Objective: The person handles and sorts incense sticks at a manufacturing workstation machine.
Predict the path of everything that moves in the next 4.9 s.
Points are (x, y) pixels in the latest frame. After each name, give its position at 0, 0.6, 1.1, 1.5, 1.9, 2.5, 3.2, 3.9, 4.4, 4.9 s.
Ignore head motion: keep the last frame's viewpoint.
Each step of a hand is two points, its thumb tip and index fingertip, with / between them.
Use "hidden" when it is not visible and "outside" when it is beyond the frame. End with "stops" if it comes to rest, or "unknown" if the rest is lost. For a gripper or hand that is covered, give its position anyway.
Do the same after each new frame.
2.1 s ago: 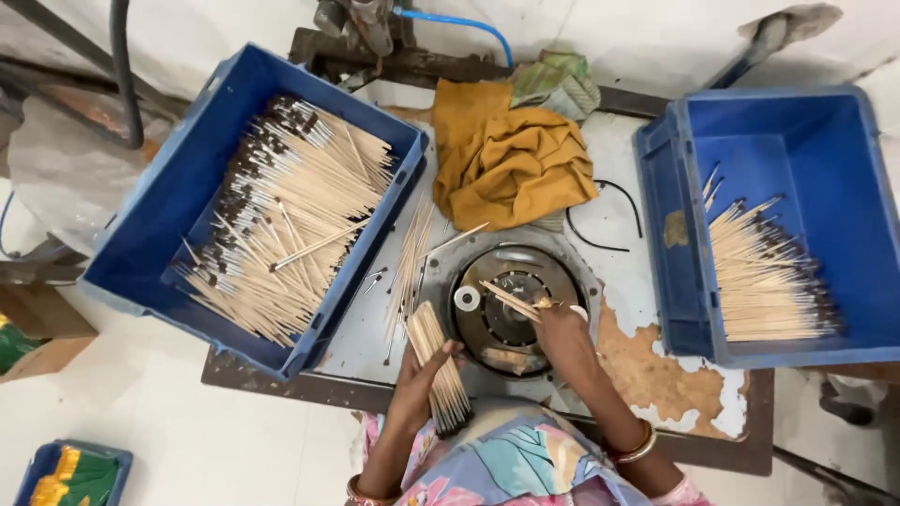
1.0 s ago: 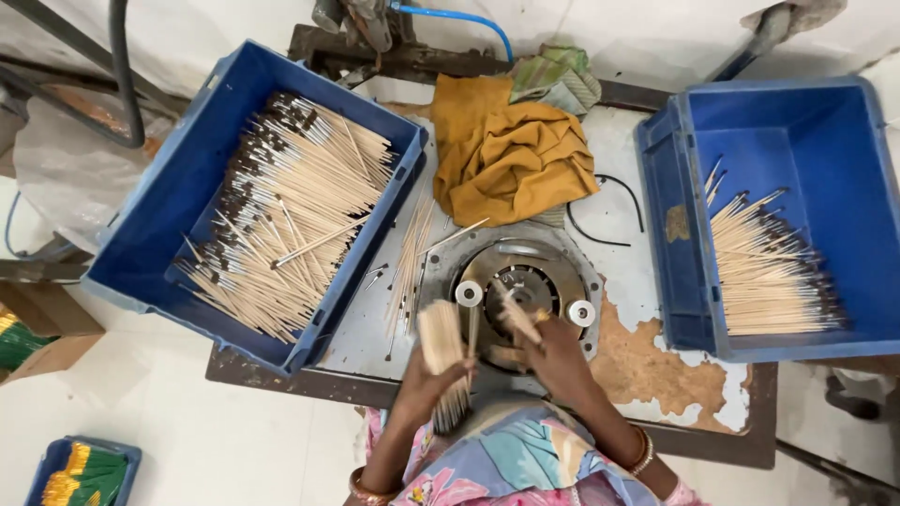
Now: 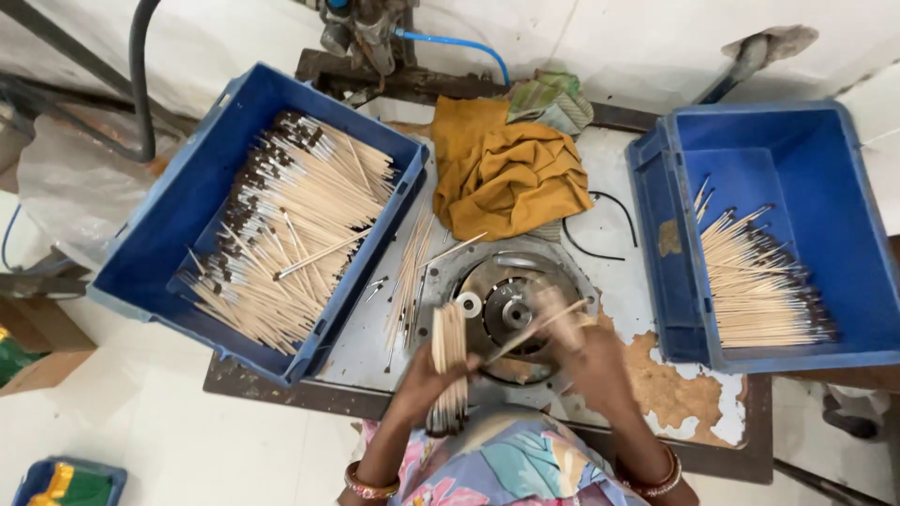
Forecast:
bundle of thin wooden brushes: (449, 365) (456, 380) (435, 371) (432, 378) (457, 370) (424, 371) (455, 360) (438, 363) (428, 362) (435, 357)
bundle of thin wooden brushes: (558, 319) (520, 325) (615, 307) (523, 324) (494, 375) (586, 339) (489, 352) (495, 327) (499, 301) (548, 306)
left hand: (473, 362)/(470, 347) (475, 373)/(475, 362) (458, 361)/(451, 354) (444, 361)/(436, 348) (471, 390)/(469, 368) (440, 355)/(441, 347) (470, 374)/(468, 355) (465, 364)/(454, 342) (439, 353)/(436, 341) (455, 348)/(447, 328)
right hand: (549, 338)/(547, 322) (504, 348)/(507, 346) (593, 322)/(585, 313) (536, 339)/(537, 317) (518, 380)/(512, 359) (572, 335)/(572, 319) (507, 359)/(508, 350) (496, 342)/(497, 333) (524, 318)/(523, 307) (531, 330)/(521, 316)

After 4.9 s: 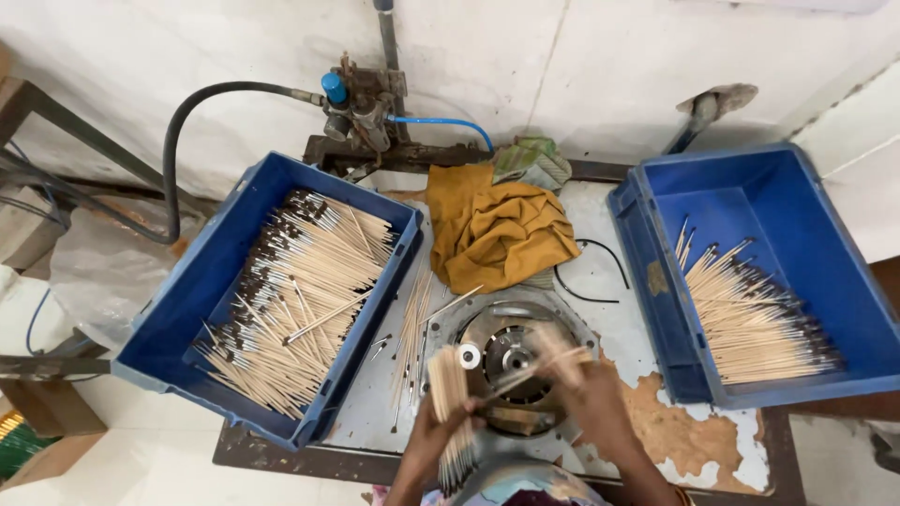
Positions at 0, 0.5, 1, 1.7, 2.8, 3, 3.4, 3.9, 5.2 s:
bundle of thin wooden brushes: (451, 413) (450, 421) (471, 419) (446, 421) (452, 416) (448, 418) (458, 410) (447, 419) (449, 417)
bundle of thin wooden brushes: (560, 357) (524, 356) (520, 394) (525, 362) (558, 355) (517, 356) (495, 388) (512, 354) (556, 362)
left hand: (470, 403)/(463, 384) (468, 418)/(463, 405) (487, 428)/(483, 409) (466, 419)/(460, 402) (472, 401)/(468, 390) (457, 404)/(449, 388) (483, 417)/(477, 397) (458, 407)/(454, 397) (470, 407)/(454, 384)
right hand: (544, 382)/(533, 368) (531, 378)/(533, 366) (549, 406)/(543, 392) (516, 380)/(522, 371) (538, 371)/(545, 372) (542, 367)/(544, 362) (507, 401)/(514, 387) (538, 372)/(532, 352) (540, 384)/(537, 376)

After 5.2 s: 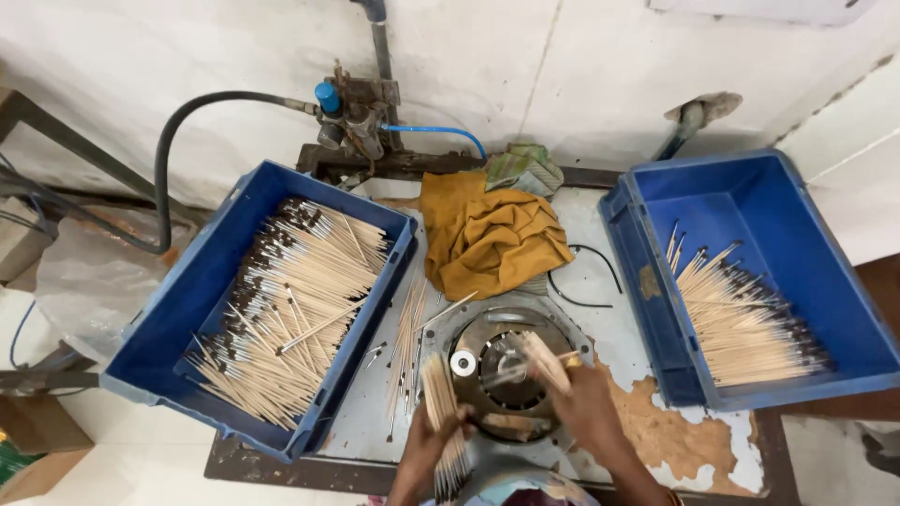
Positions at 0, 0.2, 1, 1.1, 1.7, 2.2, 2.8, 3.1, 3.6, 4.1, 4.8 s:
bundle of thin wooden brushes: (443, 422) (443, 424) (448, 424) (442, 422) (449, 413) (454, 418) (445, 422) (459, 413) (451, 417) (453, 415) (467, 418)
bundle of thin wooden brushes: (547, 363) (504, 363) (504, 367) (504, 360) (520, 347) (505, 371) (507, 359) (489, 401) (508, 356) (551, 347) (504, 396)
left hand: (463, 410)/(447, 388) (456, 409)/(441, 390) (460, 412)/(456, 398) (455, 415)/(454, 401) (465, 403)/(463, 396) (479, 421)/(470, 401) (458, 416)/(453, 399) (484, 425)/(476, 404) (466, 414)/(465, 402) (470, 408)/(469, 395) (485, 420)/(480, 404)
right hand: (532, 385)/(529, 378) (535, 376)/(528, 355) (537, 375)/(529, 353) (532, 377)/(526, 357) (542, 372)/(540, 362) (504, 392)/(505, 371) (533, 377)/(531, 361) (506, 404)/(505, 387) (534, 375)/(533, 362) (538, 377)/(545, 370) (511, 398)/(520, 390)

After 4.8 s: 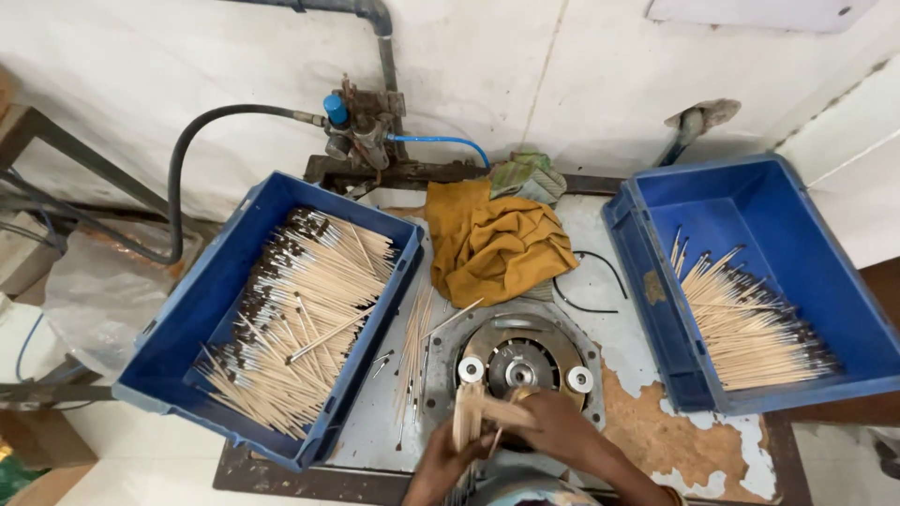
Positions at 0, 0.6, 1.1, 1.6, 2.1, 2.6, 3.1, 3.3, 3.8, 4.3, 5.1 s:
bundle of thin wooden brushes: (465, 436) (449, 435) (451, 442) (467, 434) (442, 448) (449, 441) (444, 437) (421, 445) (456, 443) (440, 445) (448, 445)
bundle of thin wooden brushes: (503, 412) (517, 373) (509, 382) (492, 423) (507, 381) (541, 373) (526, 375) (473, 375) (538, 387) (510, 385) (510, 387)
left hand: (484, 438)/(479, 421) (468, 432)/(461, 419) (463, 430)/(461, 418) (485, 444)/(482, 425) (461, 439)/(452, 428) (466, 431)/(468, 425) (452, 429)/(455, 421) (434, 431)/(432, 423) (475, 443)/(474, 436) (451, 428)/(447, 420) (462, 439)/(460, 426)
right hand: (511, 414)/(520, 406) (524, 398)/(523, 373) (541, 392)/(536, 377) (504, 430)/(515, 418) (530, 396)/(530, 378) (535, 393)/(542, 396) (537, 395)/(534, 371) (468, 392)/(480, 386) (517, 412)/(531, 412) (533, 403)/(533, 386) (535, 400)/(534, 378)

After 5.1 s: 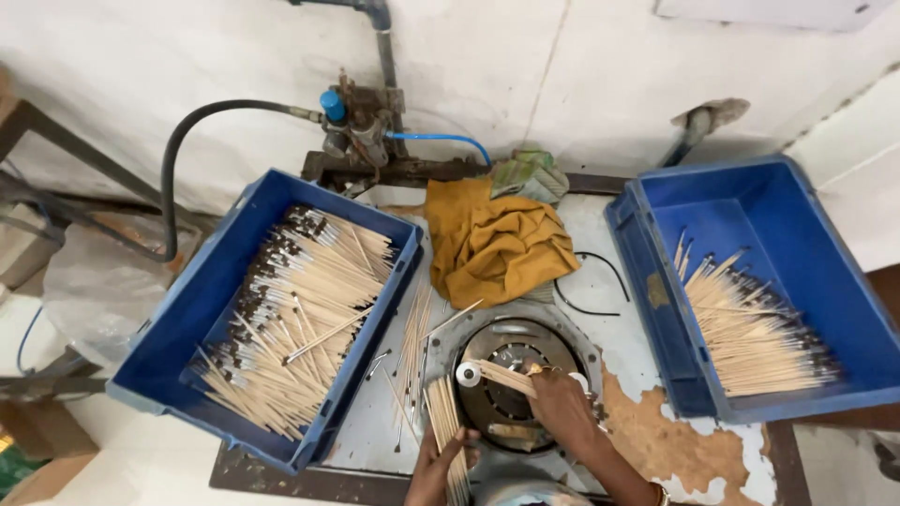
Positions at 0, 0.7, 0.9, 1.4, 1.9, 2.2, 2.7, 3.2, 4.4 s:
bundle of thin wooden brushes: (447, 437) (448, 431) (453, 433) (463, 454) (465, 455) (467, 456) (465, 462) (258, 381) hidden
bundle of thin wooden brushes: (508, 378) (506, 372) (507, 373) (529, 408) (533, 411) (533, 413) (530, 415) (542, 427) (472, 455)
left hand: (461, 431)/(459, 419) (465, 428)/(463, 414) (472, 434)/(468, 421) (488, 462)/(483, 444) (500, 472)/(486, 447) (502, 477)/(487, 451) (494, 475)/(486, 461) (282, 381)/(285, 368) outside/(469, 490)
right hand: (533, 390)/(532, 368) (541, 390)/(538, 378) (536, 391)/(529, 358) (512, 427)/(520, 433) (518, 411)/(508, 401) (514, 421)/(510, 406) (511, 420)/(509, 412) (522, 450)/(519, 440) (457, 430)/(443, 421)

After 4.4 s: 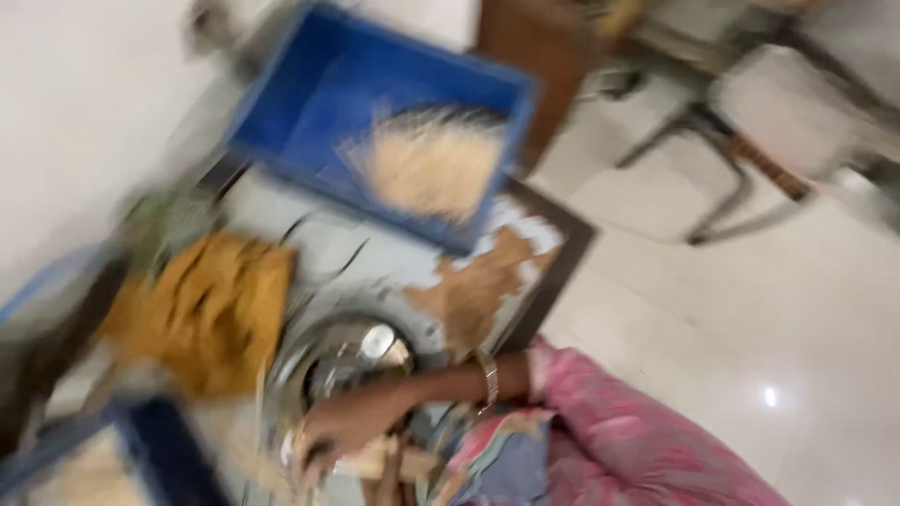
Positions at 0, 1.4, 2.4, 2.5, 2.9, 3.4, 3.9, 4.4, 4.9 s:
bundle of thin wooden brushes: (363, 458) (390, 470) (391, 464) (391, 463) (395, 465) (393, 478) stops
left hand: (411, 499)/(399, 465) (418, 464)/(402, 446) (419, 462)/(402, 449) (423, 463)/(406, 450) (411, 468)/(407, 452) (418, 463)/(407, 450) (416, 465)/(412, 451) (419, 464)/(416, 451) (423, 464)/(421, 454)
right hand: (312, 485)/(302, 487) (387, 452)/(382, 448) (389, 460)/(381, 441) (390, 459)/(381, 440) (401, 456)/(401, 447) (383, 412)/(396, 416) (391, 410)/(395, 424) (393, 410)/(402, 425) (385, 429)/(389, 423)

